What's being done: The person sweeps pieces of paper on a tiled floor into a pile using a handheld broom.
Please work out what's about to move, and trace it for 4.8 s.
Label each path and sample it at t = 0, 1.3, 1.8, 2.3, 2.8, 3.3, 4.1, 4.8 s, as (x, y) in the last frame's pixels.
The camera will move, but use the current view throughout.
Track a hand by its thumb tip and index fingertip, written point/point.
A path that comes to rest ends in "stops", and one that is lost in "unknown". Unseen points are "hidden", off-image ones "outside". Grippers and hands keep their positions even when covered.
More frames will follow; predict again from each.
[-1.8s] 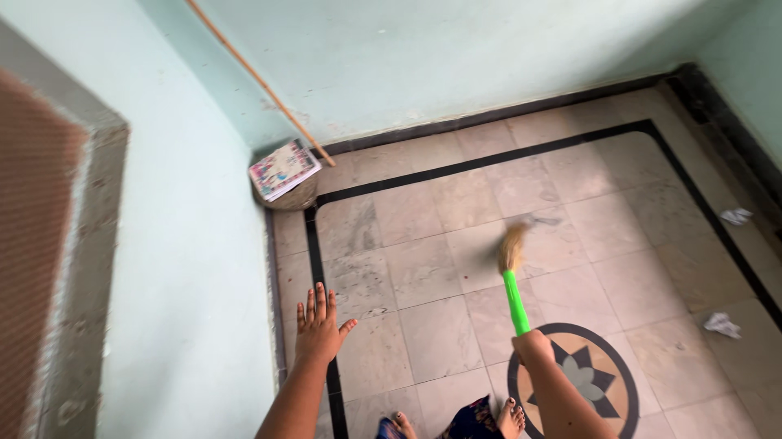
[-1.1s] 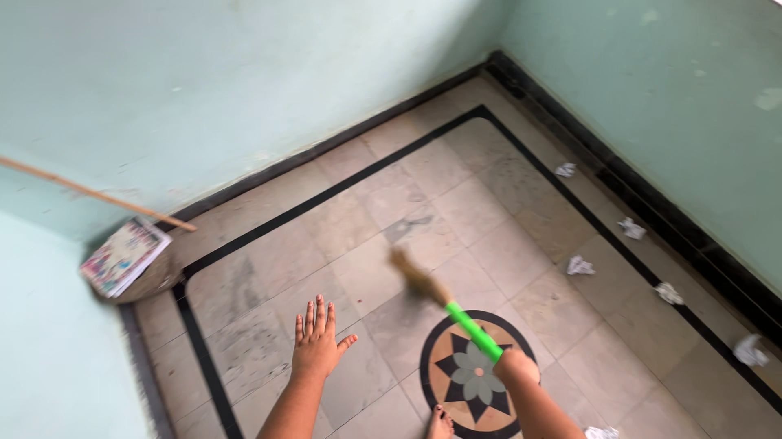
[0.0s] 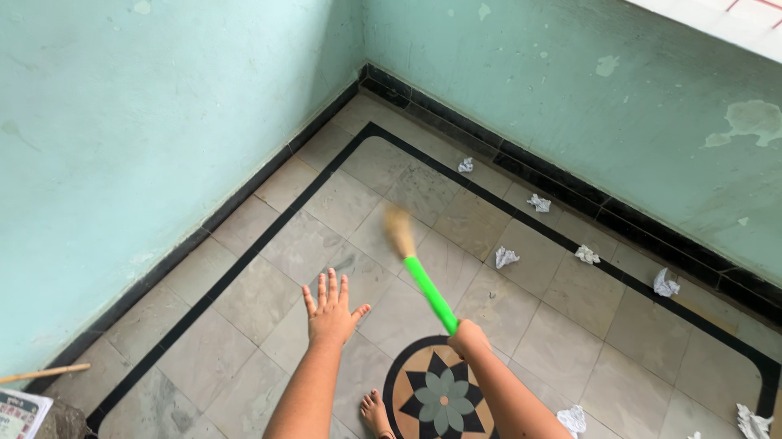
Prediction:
grass broom with green handle: (417, 270) (449, 190) (477, 175) (472, 176) (454, 210) (492, 249) (478, 284) (461, 315)
crumpled white paper ball: (466, 165) (466, 165) (484, 167) (564, 221) stops
crumpled white paper ball: (539, 204) (539, 204) (539, 204) (545, 205) (575, 237) stops
crumpled white paper ball: (506, 257) (506, 257) (506, 257) (506, 257) (506, 257) (518, 262) (555, 275) (555, 275)
left hand: (368, 306)/(342, 275) (417, 195)/(400, 170) (412, 186)/(395, 163) (428, 179)/(414, 155) (428, 210)/(416, 181) (414, 256)/(402, 226) (466, 308)/(449, 273) (425, 366)/(396, 328)
right hand: (455, 343)/(455, 337) (473, 243)/(475, 237) (465, 210)/(467, 213) (478, 218)/(482, 219) (461, 265)/(466, 264) (489, 312)/(495, 309) (518, 362)/(521, 344) (506, 395)/(508, 378)

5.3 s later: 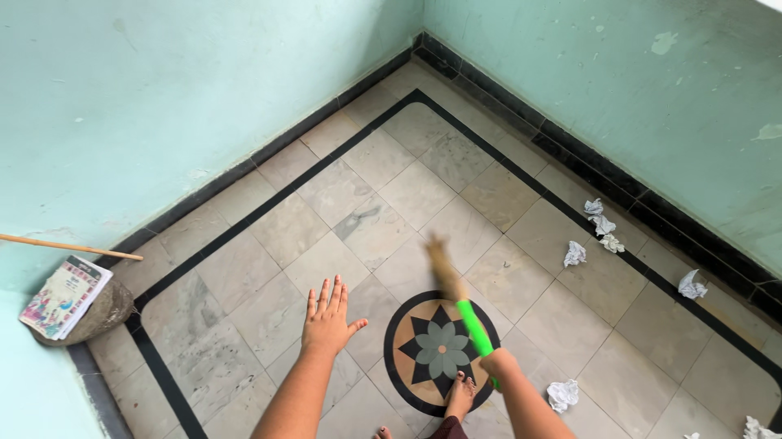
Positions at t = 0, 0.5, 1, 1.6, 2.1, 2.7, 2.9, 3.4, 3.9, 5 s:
grass broom with green handle: (464, 307) (380, 326) (438, 304) (427, 352) outside outside outside (364, 404) outside outside
left hand: (367, 322)/(344, 284) (359, 324)/(323, 294) (359, 360)/(323, 331) (348, 423)/(310, 388) outside outside outside outside outside outside
right hand: (477, 362)/(483, 367) (435, 378)/(436, 363) (459, 362)/(465, 358) (451, 394)/(457, 391) outside outside/(280, 424) outside/(254, 411) outside/(406, 437) outside outside

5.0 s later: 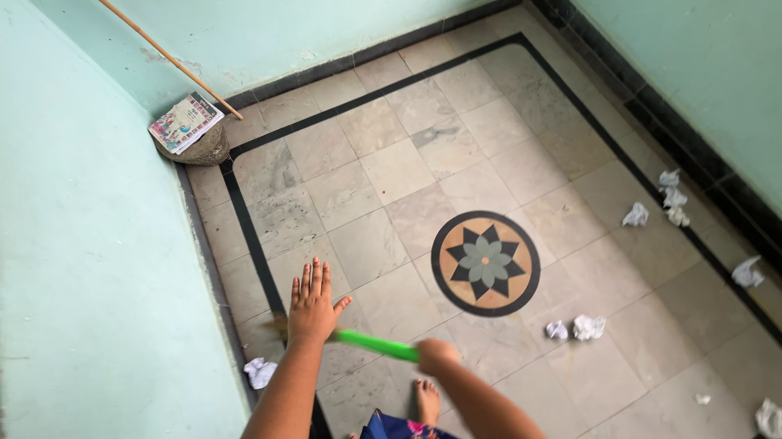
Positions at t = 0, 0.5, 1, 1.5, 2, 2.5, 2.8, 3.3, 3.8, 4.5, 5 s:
grass broom with green handle: (348, 337) (440, 292) (357, 370) (391, 318) (353, 379) (328, 341) (331, 368) (312, 359) (412, 350) (433, 347) (423, 278)
crumpled white paper ball: (259, 372) (259, 372) (259, 372) (259, 372) (280, 364) (283, 356) (295, 341) (504, 347) (574, 294) stops
left hand: (350, 299)/(324, 263) (322, 324)/(301, 287) (323, 327)/(304, 289) (339, 341)/(319, 304) (277, 375)/(254, 342) (279, 373)/(265, 334) (271, 377)/(259, 336) (290, 372)/(282, 331) (315, 366)/(305, 326) (362, 358)/(341, 317) (371, 332)/(353, 289)
right hand: (425, 365)/(421, 355) (456, 365)/(464, 358) (417, 424)/(414, 405) (433, 400)/(439, 383) outside/(414, 429) (366, 428)/(376, 408) outside/(375, 431) outside/(365, 422) (438, 415)/(450, 411) (461, 418)/(471, 421) (438, 322)/(445, 329)

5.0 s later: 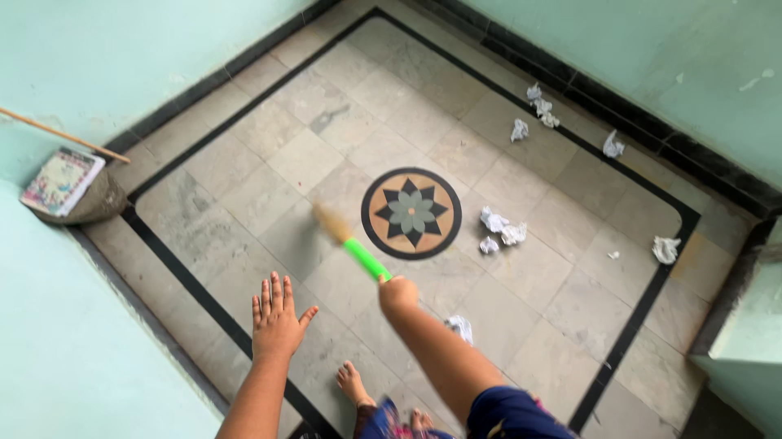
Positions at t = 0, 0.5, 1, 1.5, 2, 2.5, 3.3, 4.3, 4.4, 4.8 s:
grass broom with green handle: (354, 248) (375, 233) (325, 224) (455, 192) (420, 223) (318, 269) (440, 251) (489, 284) (505, 260) (504, 271)
crumpled white paper ball: (459, 328) (459, 328) (459, 328) (459, 328) (459, 328) (469, 282) (474, 289) (481, 293) (486, 284) (493, 259)
left hand: (316, 308)/(285, 277) (290, 282)/(263, 252) (308, 247)/(285, 217) (339, 229)/(314, 204) (348, 231)/(322, 206) (295, 286)/(266, 259) (300, 314)/(274, 282) (397, 264)/(374, 231) (404, 263)/(381, 230) (418, 249)/(397, 217)
right hand: (381, 280)/(391, 285) (401, 272)/(401, 269) (385, 272)/(385, 268) (457, 243)/(470, 248) (463, 264)/(471, 259) (387, 316)/(394, 305) (460, 315)/(473, 314) (570, 295)/(568, 293) (574, 285)/(574, 282) (584, 291)/(583, 287)

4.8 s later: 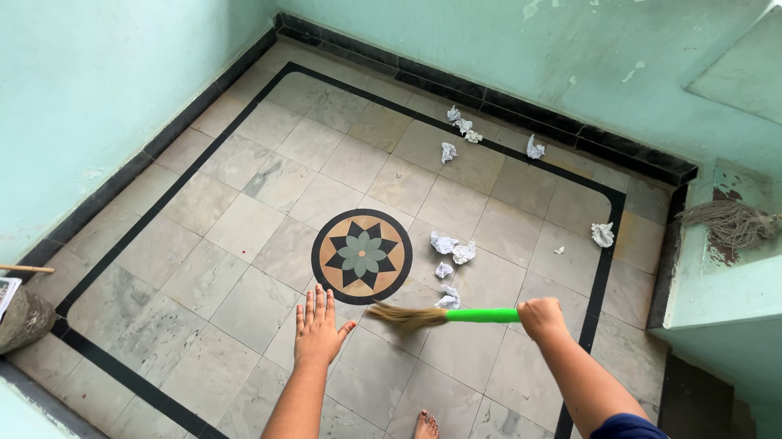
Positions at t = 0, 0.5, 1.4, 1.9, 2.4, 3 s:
grass broom with green handle: (455, 315) (455, 310) (454, 288) (451, 259) (388, 218) (336, 132)
crumpled white paper ball: (448, 298) (450, 263) stops
small crumpled white paper ball: (444, 270) (449, 254) stops
left hand: (355, 321)/(328, 291) (361, 302)/(339, 269) (363, 316)/(339, 282) (395, 313)/(369, 276) (347, 289)/(321, 253) (299, 227)/(282, 194)
right hand: (534, 320)/(533, 316) (541, 312)/(540, 312) (497, 346)/(510, 359) (485, 317)/(490, 323) (425, 287)/(432, 289) (388, 232)/(403, 216)

